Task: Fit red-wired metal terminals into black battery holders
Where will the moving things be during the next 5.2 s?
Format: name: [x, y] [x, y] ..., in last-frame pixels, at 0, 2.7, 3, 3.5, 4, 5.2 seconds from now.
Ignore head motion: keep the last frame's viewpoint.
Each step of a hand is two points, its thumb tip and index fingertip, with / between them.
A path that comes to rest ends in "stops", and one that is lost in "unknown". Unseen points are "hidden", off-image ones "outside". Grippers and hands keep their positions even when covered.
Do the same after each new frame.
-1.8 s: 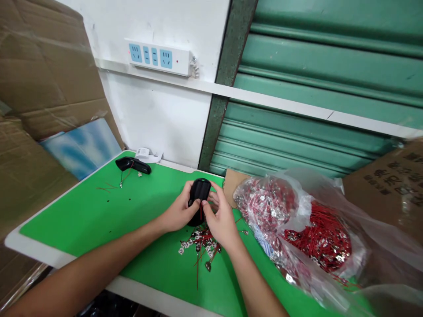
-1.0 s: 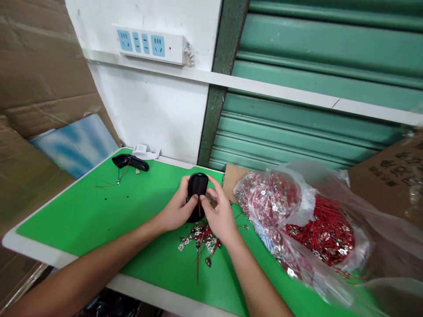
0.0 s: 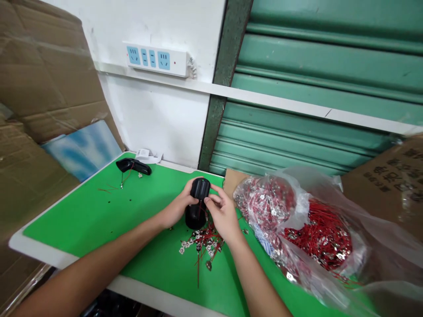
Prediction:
black plastic battery holder: [134, 166] [134, 166] [134, 167] [138, 172] [197, 177] [210, 188]
left hand: [200, 200]/[203, 179] outside/[145, 285] [134, 173]/[144, 156] [137, 168]/[149, 168] [189, 176]/[190, 175] [199, 192]/[204, 189]
right hand: [204, 197]/[205, 186] [223, 186]/[214, 183] [241, 209]/[227, 199] [222, 207]/[215, 200] [213, 190]/[213, 184] [226, 190]/[224, 185]

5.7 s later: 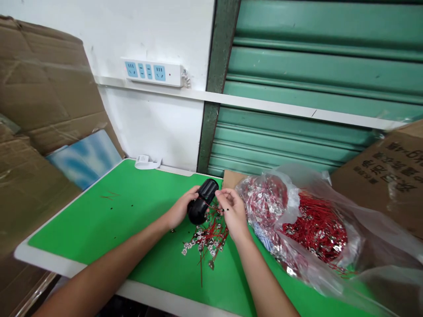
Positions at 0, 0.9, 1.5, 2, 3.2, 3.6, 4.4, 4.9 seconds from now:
left hand: [202, 194]/[208, 192] [202, 202]/[210, 193] [204, 203]/[212, 201] [204, 204]/[213, 200] [203, 204]/[212, 200] [203, 204]/[211, 198] [202, 203]/[211, 193] [200, 204]/[209, 196]
right hand: [215, 191]/[219, 194] [209, 200]/[204, 199] [209, 202]/[209, 191] [210, 203]/[211, 192] [209, 202]/[213, 195] [208, 202]/[210, 197] [207, 202]/[206, 207] [205, 202]/[204, 206]

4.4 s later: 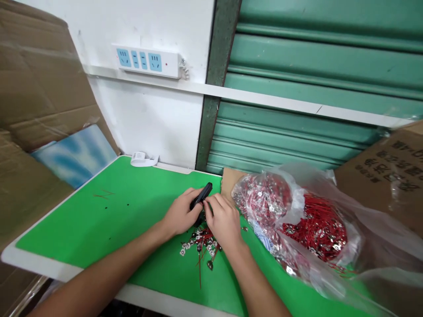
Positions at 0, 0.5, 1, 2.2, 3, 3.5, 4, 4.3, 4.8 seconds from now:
black plastic battery holder: [200, 201] [199, 200] [204, 202] [201, 206] [200, 207] stops
right hand: [206, 201]/[205, 206] [204, 201]/[203, 205] [210, 196]/[216, 176] [207, 200]/[208, 181] stops

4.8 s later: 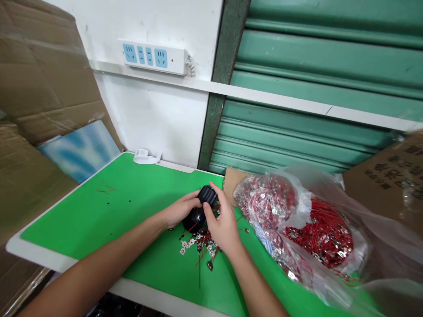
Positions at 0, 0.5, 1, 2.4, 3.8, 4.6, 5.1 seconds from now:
black plastic battery holder: [200, 209] [204, 206] [206, 205] [201, 200] [210, 201] stops
left hand: [203, 205]/[212, 197] [206, 203]/[214, 193] [206, 200]/[214, 192] [201, 191]/[204, 196] [206, 199]/[209, 202] stops
right hand: [208, 202]/[209, 183] [210, 203]/[214, 179] [207, 204]/[214, 181] [203, 199]/[202, 200] [210, 203]/[208, 207] stops

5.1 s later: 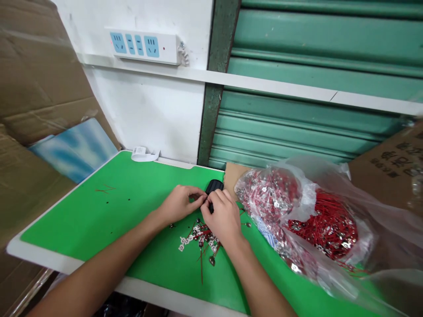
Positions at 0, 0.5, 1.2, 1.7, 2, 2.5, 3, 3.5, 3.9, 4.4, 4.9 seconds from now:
black plastic battery holder: [211, 195] [211, 195] [211, 196] [208, 197] [207, 198] [207, 198] [205, 198] [204, 198] [203, 199] stops
left hand: [206, 198]/[209, 201] [205, 198]/[209, 200] [208, 195]/[211, 192] [207, 194]/[211, 193] [208, 193]/[211, 191] [208, 195]/[210, 192] [203, 197]/[211, 188] stops
right hand: [208, 200]/[208, 206] [209, 200]/[207, 205] [211, 195]/[207, 201] [211, 195]/[209, 199] [210, 195]/[206, 192] [210, 195]/[206, 197] [208, 198]/[205, 201] [207, 198]/[206, 202] [206, 199]/[204, 202] stops

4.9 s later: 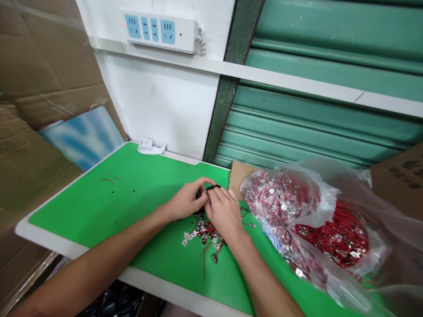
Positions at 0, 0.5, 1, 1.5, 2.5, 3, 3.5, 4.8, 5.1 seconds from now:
left hand: [208, 193]/[215, 184] [209, 194]/[215, 186] [208, 197]/[218, 187] [209, 193]/[217, 185] [210, 194]/[218, 184] [211, 196]/[220, 187] [211, 195]/[220, 185] [209, 184]/[205, 182] [206, 178]/[211, 180]
right hand: [207, 195]/[208, 199] [208, 197]/[208, 199] [206, 198]/[208, 203] [211, 198]/[209, 202] [210, 198]/[210, 203] [211, 200]/[211, 205] [212, 198]/[211, 204] [211, 196]/[207, 193] [213, 190]/[210, 189]

